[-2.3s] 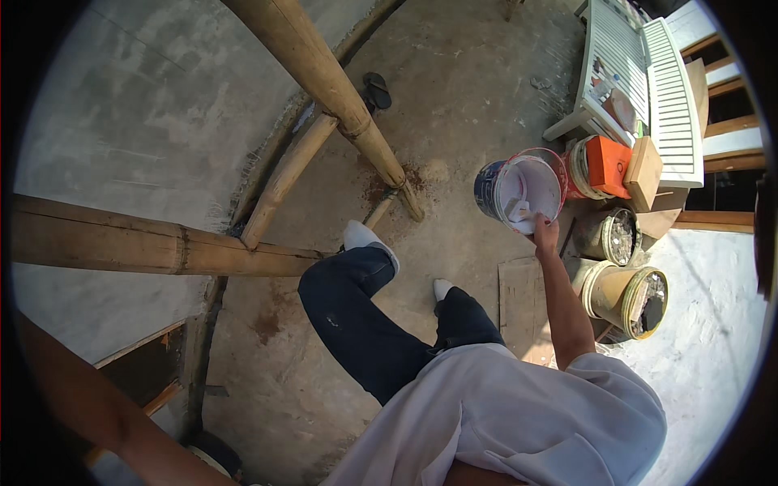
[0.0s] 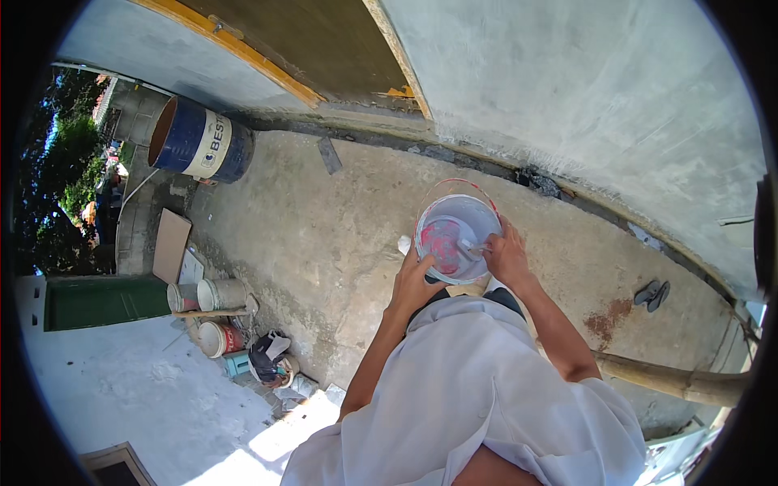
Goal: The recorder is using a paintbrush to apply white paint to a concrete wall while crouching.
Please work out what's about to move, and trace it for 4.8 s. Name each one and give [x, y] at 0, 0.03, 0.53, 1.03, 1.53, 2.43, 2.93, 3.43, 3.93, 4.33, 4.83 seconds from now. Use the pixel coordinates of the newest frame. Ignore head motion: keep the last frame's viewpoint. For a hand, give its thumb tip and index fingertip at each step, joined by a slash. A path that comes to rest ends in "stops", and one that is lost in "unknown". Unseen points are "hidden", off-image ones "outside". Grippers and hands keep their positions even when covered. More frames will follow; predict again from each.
paint bucket with red handle: [458, 239] [454, 233] [326, 187] [263, 176] [215, 168] [205, 131] [223, 119] [245, 132] [276, 143] stops
wooden-handled paintbrush: [473, 249] [468, 244] [336, 184] [282, 173] [227, 159] [215, 130] [228, 125] [250, 144] [280, 150] [280, 155] [275, 149]
left hand: [446, 283]/[434, 266] [441, 277]/[428, 261] [335, 227]/[321, 216] [272, 201]/[260, 196] [223, 183]/[213, 182] [204, 148]/[200, 143] [215, 138]/[215, 129] [233, 142]/[237, 134] [263, 151]/[266, 145] [269, 153]/[275, 150] [234, 147]/[235, 147]
right hand: [482, 254]/[486, 243] [476, 250]/[480, 239] [353, 187]/[357, 181] [282, 171]/[289, 166] [228, 155]/[234, 157] [215, 130]/[219, 131] [226, 129]/[231, 128] [241, 152]/[246, 156] [272, 156]/[278, 160] [274, 161]/[278, 164] [268, 154]/[272, 155]

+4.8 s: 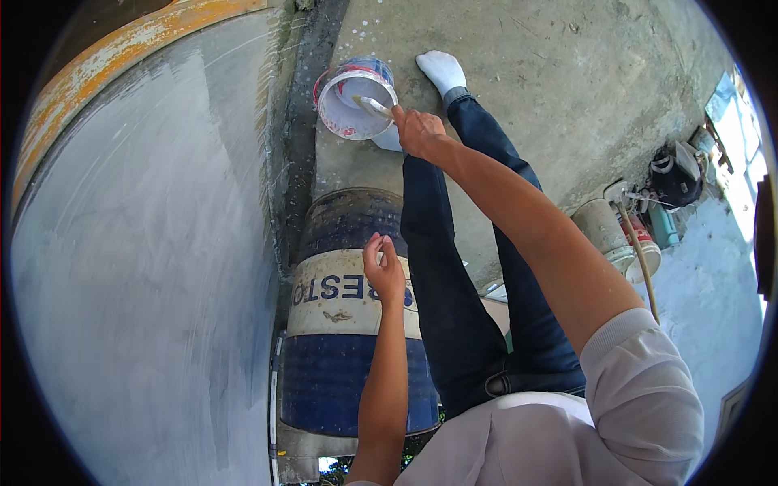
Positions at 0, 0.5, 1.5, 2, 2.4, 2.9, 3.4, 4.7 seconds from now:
wooden-handled paintbrush: [377, 108] [361, 106] [218, 68] [251, 43] [238, 54] [208, 114] [255, 54] [203, 127]
left hand: [385, 239]/[380, 236] [414, 240]/[391, 231] [413, 230]/[397, 213] [400, 231]/[386, 213] [395, 231]/[383, 215] [402, 234]/[382, 213] [392, 234]/[382, 218] [405, 244]/[387, 222]
right hand: [396, 126]/[395, 117] [388, 116]/[389, 110] [242, 69]/[254, 64] [272, 45]/[283, 40] [261, 68]/[269, 66] [242, 125]/[248, 116] [279, 57]/[286, 49] [244, 148]/[246, 134]

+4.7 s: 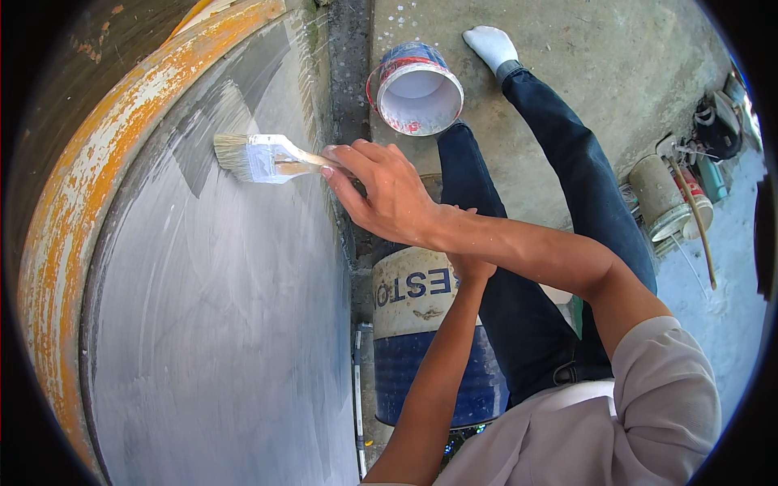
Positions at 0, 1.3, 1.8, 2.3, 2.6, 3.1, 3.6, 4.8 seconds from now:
wooden-handled paintbrush: [274, 159] [288, 134] [297, 133] [306, 87] [297, 157] [296, 153] [308, 119] [312, 153]
right hand: [332, 175]/[329, 157] [330, 150]/[334, 142] [332, 134]/[332, 121] [333, 102]/[336, 97] [335, 176]/[337, 167] [334, 154]/[333, 143] [333, 131]/[339, 127] [339, 168]/[342, 162]

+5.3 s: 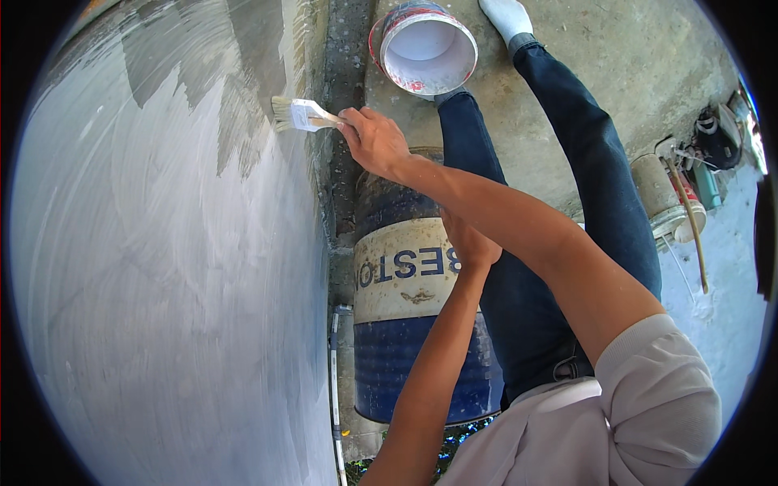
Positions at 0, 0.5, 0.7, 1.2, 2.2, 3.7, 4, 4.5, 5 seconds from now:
wooden-handled paintbrush: [308, 115] [304, 57] [286, 138] [272, 221] [381, 59] [431, 38] [435, 32] [440, 65] [410, 94]
right hand: [341, 128]/[342, 122] [331, 78]/[335, 73] [327, 165]/[326, 149] [327, 235]/[323, 210] [412, 68]/[414, 61] [445, 50]/[444, 46] [449, 49]/[449, 48] [454, 77]/[462, 78] [450, 107]/[446, 103]

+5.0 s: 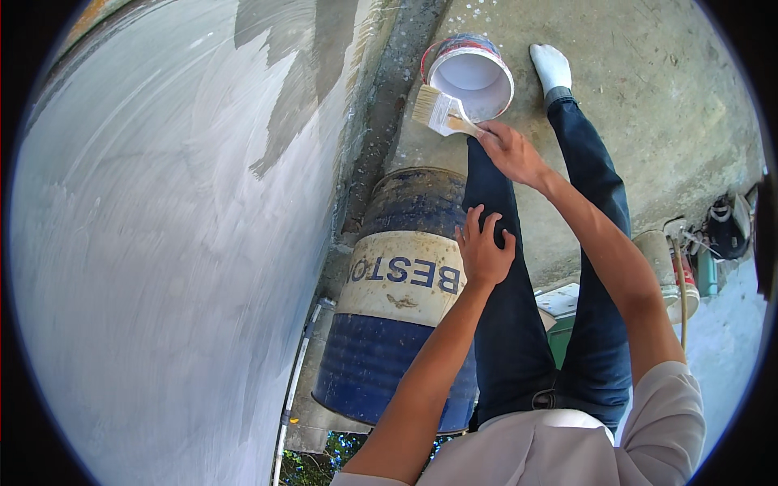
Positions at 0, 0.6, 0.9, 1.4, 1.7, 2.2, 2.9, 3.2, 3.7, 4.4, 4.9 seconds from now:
wooden-handled paintbrush: [446, 114] [253, 163] [239, 248] [332, 97] [310, 80] [223, 220] [307, 34] [173, 173] [278, 58] [58, 212] [245, 90]
left hand: [502, 234]/[495, 216] [513, 232]/[505, 216] [510, 232]/[503, 214] [511, 237]/[493, 210] [507, 237]/[495, 215] [495, 229]/[488, 211] [485, 228]/[475, 205] [490, 224]/[483, 205] [494, 230]/[482, 202] [488, 225]/[481, 207] [484, 232]/[472, 206]
right hand: [478, 134]/[476, 130] [313, 229]/[319, 194] [319, 279]/[308, 241] [366, 117]/[372, 104] [352, 109]/[362, 113] [306, 262]/[310, 224] [340, 67]/[361, 81] [261, 248]/[279, 210] [343, 81]/[350, 66] [194, 320]/[234, 264] [296, 101]/[299, 88]

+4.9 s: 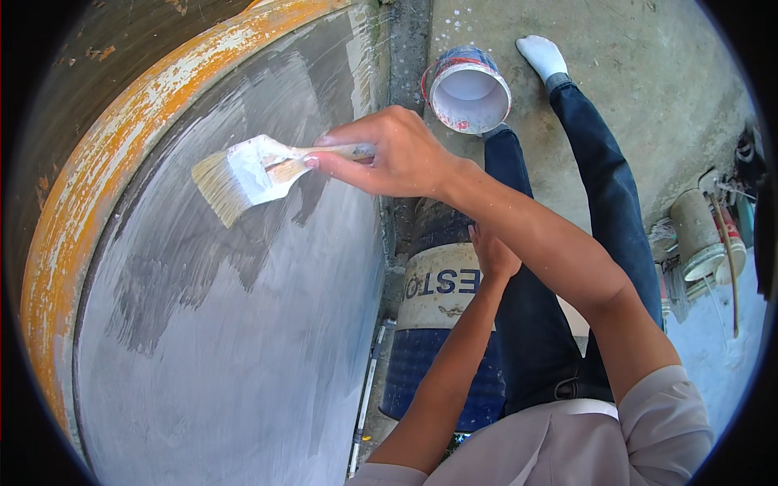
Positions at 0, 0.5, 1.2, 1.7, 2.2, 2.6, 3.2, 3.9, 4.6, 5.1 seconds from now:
wooden-handled paintbrush: [265, 170] [263, 146] [259, 292] [284, 265] [271, 323] [325, 194] [294, 333] [314, 293] [356, 176] [298, 354]
right hand: [305, 171]/[306, 157] [311, 168]/[335, 168] [315, 296]/[316, 277] [329, 295]/[334, 275] [325, 329]/[323, 310] [356, 218]/[365, 210] [344, 332]/[341, 315] [348, 317]/[352, 303] [375, 199]/[387, 198] [346, 368]/[346, 350]

